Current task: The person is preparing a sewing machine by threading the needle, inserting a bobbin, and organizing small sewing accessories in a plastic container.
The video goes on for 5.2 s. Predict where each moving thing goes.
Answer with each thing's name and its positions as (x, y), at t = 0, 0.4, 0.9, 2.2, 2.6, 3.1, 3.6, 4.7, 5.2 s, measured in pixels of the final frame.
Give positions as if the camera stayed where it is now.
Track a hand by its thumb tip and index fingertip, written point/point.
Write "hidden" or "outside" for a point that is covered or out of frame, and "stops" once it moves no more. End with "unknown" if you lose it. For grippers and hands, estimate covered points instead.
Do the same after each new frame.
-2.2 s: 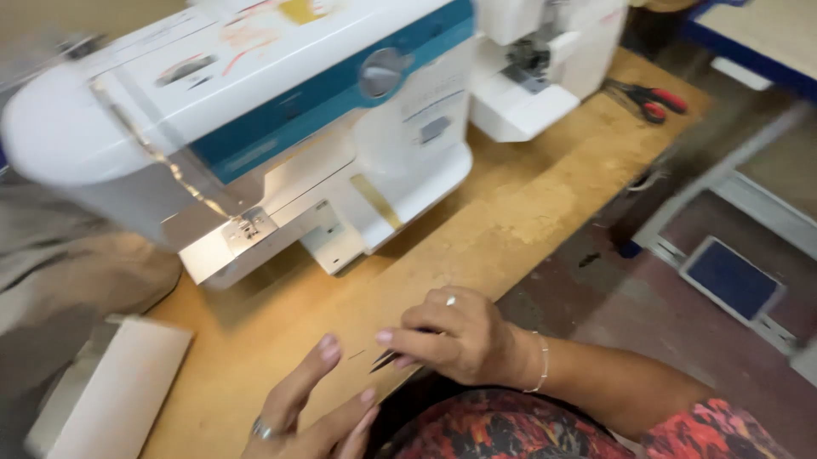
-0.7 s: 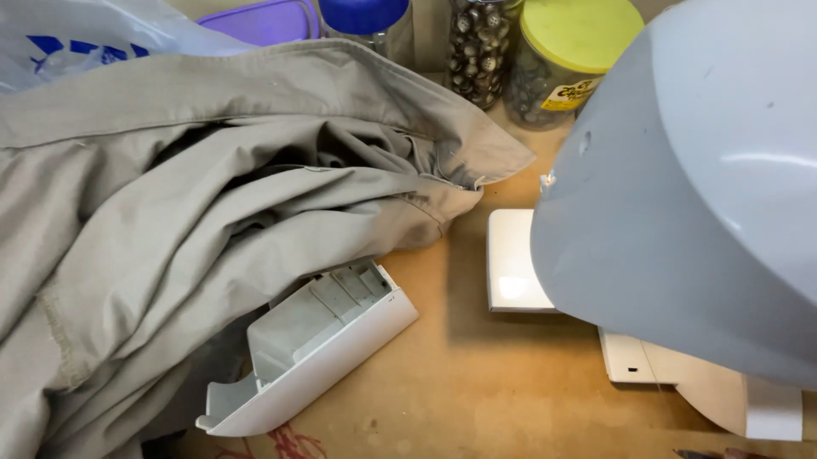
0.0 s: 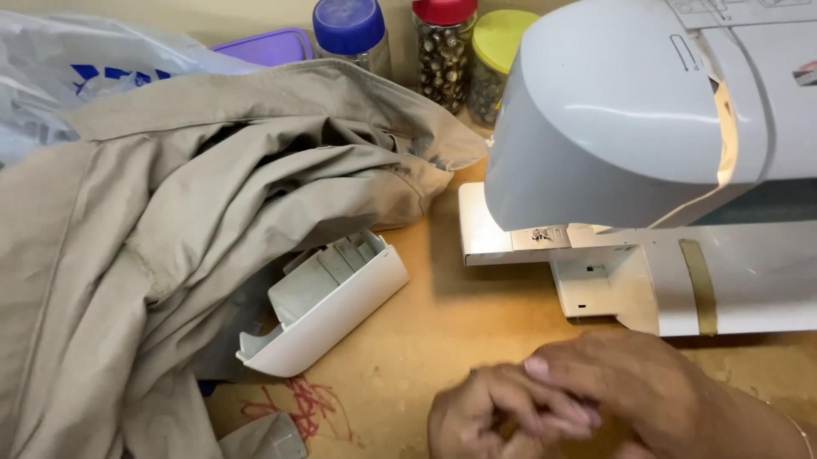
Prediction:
thin sewing thread: hidden (553, 295) hidden hidden hidden hidden hidden (530, 261) hidden
left hand: (566, 436)/(542, 430) (526, 323)/(488, 320) (504, 230)/(491, 244) (509, 214)/(505, 216) (521, 215)/(515, 220) (526, 219)/(510, 225) (461, 186)/(462, 192) (513, 271)/(516, 263) (542, 251)/(489, 277)
right hand: outside/(535, 362) (582, 303)/(581, 289) (564, 233)/(565, 238) (569, 220)/(571, 240) (567, 223)/(568, 241) (560, 230)/(568, 246) (560, 231)/(560, 236) (625, 168)/(603, 161) (590, 195)/(604, 229)

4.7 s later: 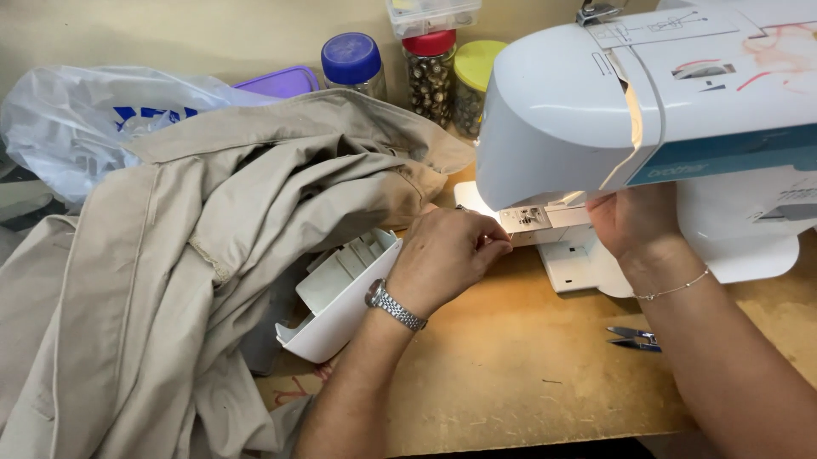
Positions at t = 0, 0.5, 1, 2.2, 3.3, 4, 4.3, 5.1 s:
long white buttonhole foot: hidden hidden hidden hidden hidden hidden outside (516, 402)
small metal presser foot: (526, 218) (526, 218) (522, 221) hidden (813, 315) stops
thin sewing thread: (513, 236) hidden hidden (535, 263) hidden hidden hidden hidden
left hand: (500, 245)/(502, 240) (521, 225)/(482, 254) (501, 241)/(495, 230) (549, 315)/(528, 329) (465, 358)/(465, 345) unknown
right hand: (583, 158)/(567, 155) (558, 182)/(573, 210) (530, 233)/(536, 221) unknown

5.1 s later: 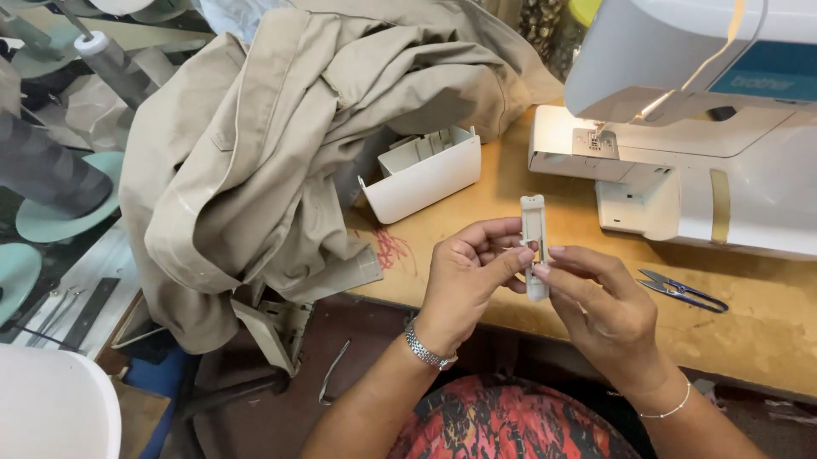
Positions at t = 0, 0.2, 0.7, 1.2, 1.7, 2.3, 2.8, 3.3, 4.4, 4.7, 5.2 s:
long white buttonhole foot: (535, 247) (526, 228) (544, 139) (568, 143) (579, 140) (583, 140) (585, 142) (593, 143) stops
left hand: (531, 254)/(526, 224) (526, 237)/(518, 204) (541, 141)/(531, 111) (571, 124)/(558, 104) (588, 159)/(578, 130) (603, 151)/(563, 154) (604, 160)/(585, 134) (599, 156)/(599, 124) (604, 150)/(603, 124) (610, 154)/(594, 121) (611, 155)/(593, 120)
right hand: (555, 278)/(541, 272) (592, 251)/(589, 234) (574, 172)/(582, 147) (638, 163)/(642, 165) (605, 188)/(614, 183) (587, 198)/(601, 177) (618, 186)/(605, 194) (636, 164)/(629, 165) (682, 138)/(695, 133) (670, 144)/(678, 146) (643, 117)/(638, 131)

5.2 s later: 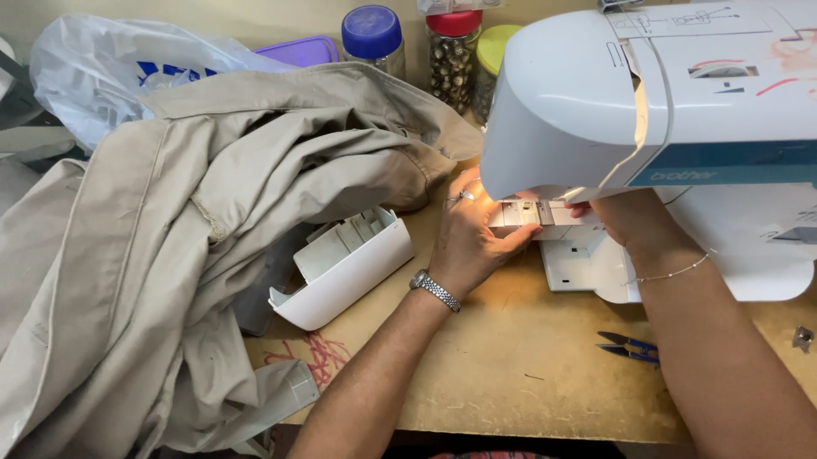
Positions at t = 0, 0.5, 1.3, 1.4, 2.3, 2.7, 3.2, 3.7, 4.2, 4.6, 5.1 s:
white plastic sewing machine accessory tray: (343, 269) (343, 269) (343, 269) (343, 269) (486, 421) (540, 416) (562, 296) (556, 278) (553, 271) stops
left hand: (545, 227)/(519, 190) (510, 209)/(512, 207) (465, 120)/(452, 111) (484, 94)/(462, 96) (444, 425)/(465, 402) (461, 408)/(412, 312) (515, 318)/(480, 253) (513, 297)/(486, 239) (503, 286)/(445, 241) (507, 315)/(492, 248) (522, 314)/(489, 251)
right hand: (572, 170)/(570, 186) (571, 183)/(572, 170) (608, 177)/(595, 198) (622, 216)/(607, 206) (578, 424)/(560, 435) outside/(626, 411) (592, 357)/(630, 278) (582, 330)/(620, 264) (582, 314)/(614, 258) (575, 304)/(613, 253) (569, 317)/(624, 255)

